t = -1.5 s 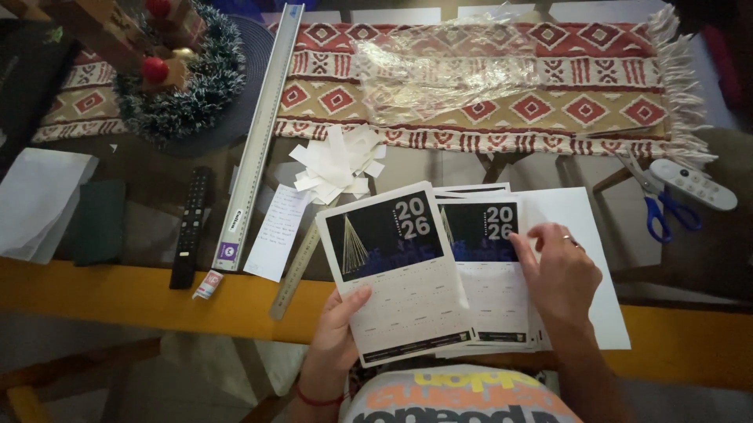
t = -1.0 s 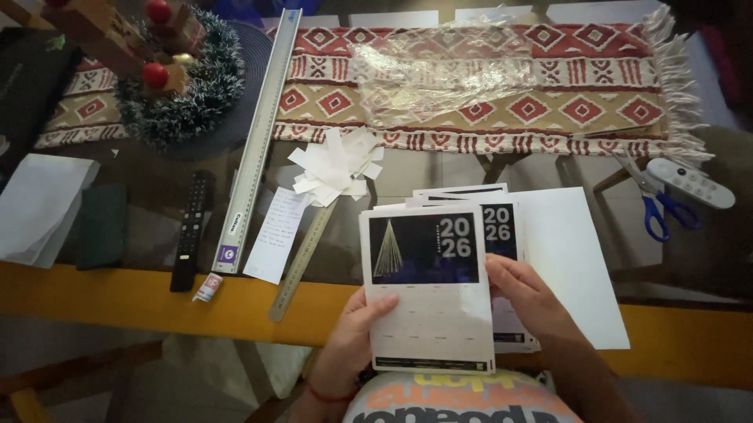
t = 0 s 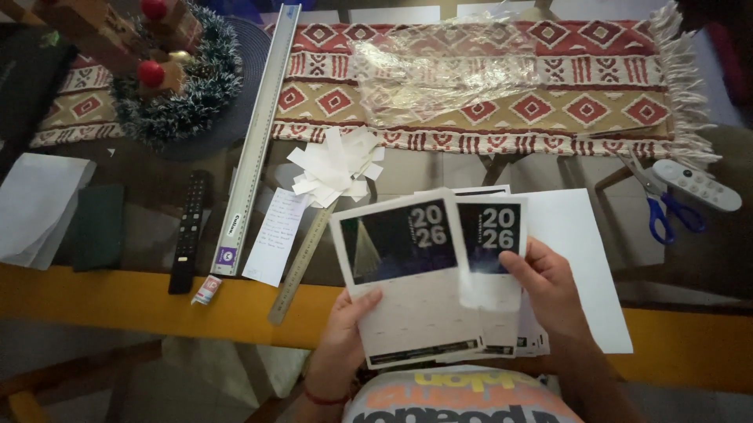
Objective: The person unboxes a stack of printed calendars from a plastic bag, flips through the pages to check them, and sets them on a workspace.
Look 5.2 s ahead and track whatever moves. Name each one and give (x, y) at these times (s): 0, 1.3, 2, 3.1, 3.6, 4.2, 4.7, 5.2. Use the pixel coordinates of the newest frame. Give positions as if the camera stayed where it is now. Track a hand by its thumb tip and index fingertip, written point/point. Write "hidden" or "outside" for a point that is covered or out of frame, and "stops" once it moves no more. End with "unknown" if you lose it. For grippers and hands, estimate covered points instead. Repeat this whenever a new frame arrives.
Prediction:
stack of 2026 calendars: (406, 280) (423, 291) (418, 291) (382, 281) (401, 285) (428, 293) (418, 288) (414, 288)
2026 calendar sheet: hidden hidden (502, 301) (475, 281) (489, 274) (489, 274) hidden hidden
left hand: (378, 292)/(383, 280) (389, 301)/(397, 284) (385, 300)/(391, 282) (359, 295)/(363, 269) (371, 297)/(378, 275) (395, 301)/(402, 283) (386, 299)/(390, 280) (382, 298)/(390, 278)
right hand: (507, 258)/(496, 250) (492, 270)/(467, 265) (517, 261)/(496, 253) (512, 253)/(520, 255) (502, 258)/(515, 237) (485, 272)/(468, 272) (498, 269)/(480, 275) (503, 263)/(490, 270)

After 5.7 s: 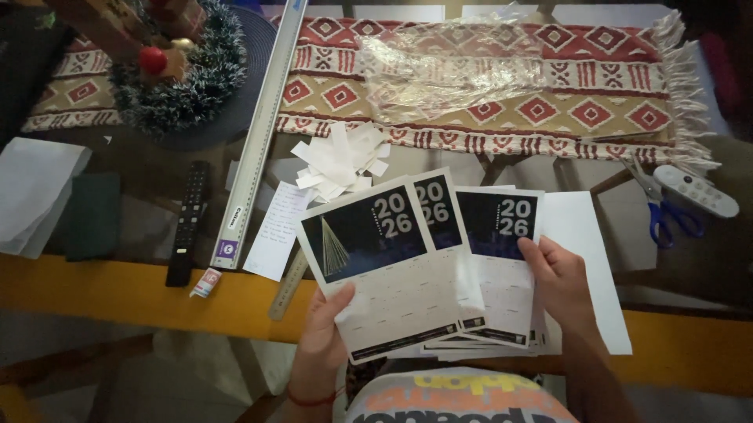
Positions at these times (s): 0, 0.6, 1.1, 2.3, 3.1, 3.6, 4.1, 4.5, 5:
stack of 2026 calendars: (379, 270) (386, 276) (423, 286) (397, 272) (417, 283) (439, 291) (439, 291) (437, 288) (403, 268)
2026 calendar sheet: (453, 256) (466, 268) (516, 290) (499, 267) (517, 257) (517, 257) (517, 257) hidden hidden
2026 calendar sheet: hidden hidden hidden hidden hidden hidden hidden (522, 292) (492, 273)
left hand: (354, 284)/(357, 257) (361, 290)/(365, 265) (391, 295)/(396, 276) (369, 287)/(373, 267) (384, 292)/(390, 274) (407, 300)/(418, 286) (409, 306)/(418, 289) (410, 304)/(419, 288) (382, 288)/(387, 269)
right hand: (522, 246)/(515, 249) (512, 248)/(542, 236) (501, 273)/(485, 264) (508, 258)/(531, 271) (506, 260)/(513, 240) (494, 273)/(476, 279) (495, 270)/(479, 278) (498, 268)/(486, 257) (519, 258)/(505, 263)

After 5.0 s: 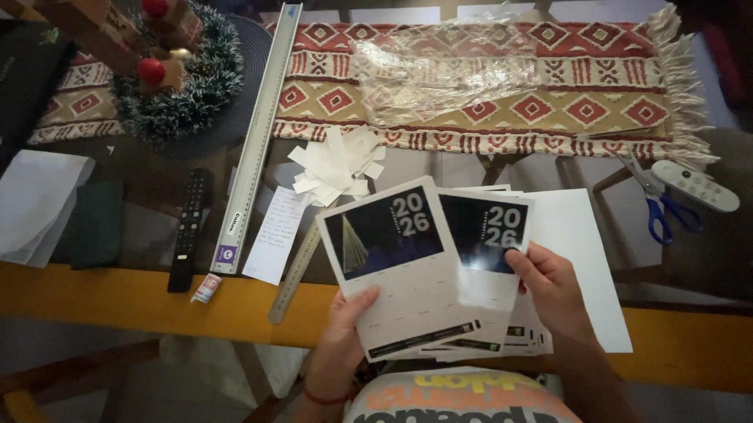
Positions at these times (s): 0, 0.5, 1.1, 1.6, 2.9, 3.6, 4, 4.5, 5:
stack of 2026 calendars: (399, 270) (382, 267) (392, 273) (425, 285) (386, 271) (402, 278) (430, 291) stops
2026 calendar sheet: hidden hidden hidden hidden (475, 274) (494, 262) stops
left hand: (378, 291)/(384, 272) (362, 288)/(368, 262) (369, 293)/(374, 268) (395, 302)/(400, 283) (367, 286)/(369, 267) (377, 294)/(383, 278) (397, 304)/(404, 286) stops
right hand: (515, 257)/(501, 263) (506, 254)/(520, 243) (506, 257)/(532, 241) (492, 275)/(474, 292) (514, 262)/(506, 260) (496, 266)/(500, 239) (491, 266)/(467, 285) (489, 274)/(484, 287) (488, 274)/(479, 285)

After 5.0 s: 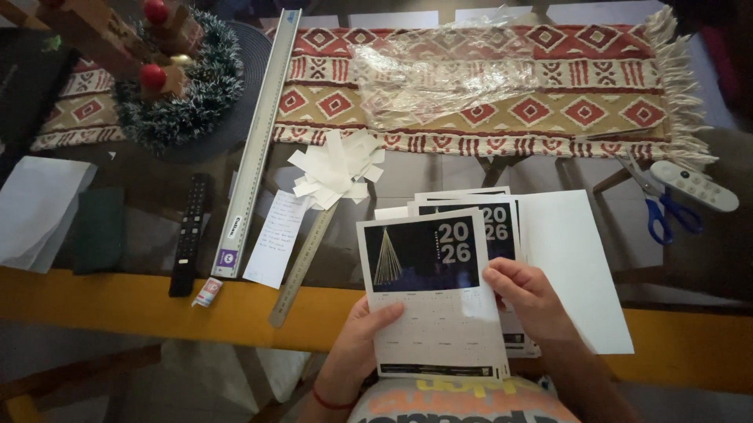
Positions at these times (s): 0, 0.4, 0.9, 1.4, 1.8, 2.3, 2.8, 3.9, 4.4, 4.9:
stack of 2026 calendars: (434, 295) (428, 292) (404, 279) (403, 279) (395, 276) (376, 271) (384, 273) (427, 288) (402, 278) (379, 272)
2026 calendar sheet: hidden (501, 294) (482, 285) (483, 286) (481, 278) (483, 271) (485, 275) hidden hidden hidden
2026 calendar sheet: hidden hidden hidden hidden hidden hidden hidden (505, 294) (484, 279) (482, 274)
left hand: (401, 305)/(410, 287) (398, 304)/(407, 285) (379, 294)/(384, 275) (379, 294)/(384, 273) (373, 292)/(376, 270) (356, 286)/(357, 257) (362, 289)/(366, 262) (400, 300)/(409, 284) (379, 292)/(385, 278) (360, 289)/(363, 262)
right hand: (489, 276)/(480, 286) (496, 270)/(479, 267) (498, 272)/(489, 277) (501, 271)/(499, 282) (508, 269)/(498, 271) (523, 261)/(523, 257) (513, 264)/(527, 265) (493, 277)/(480, 268) (513, 263)/(503, 276) (509, 263)/(516, 266)

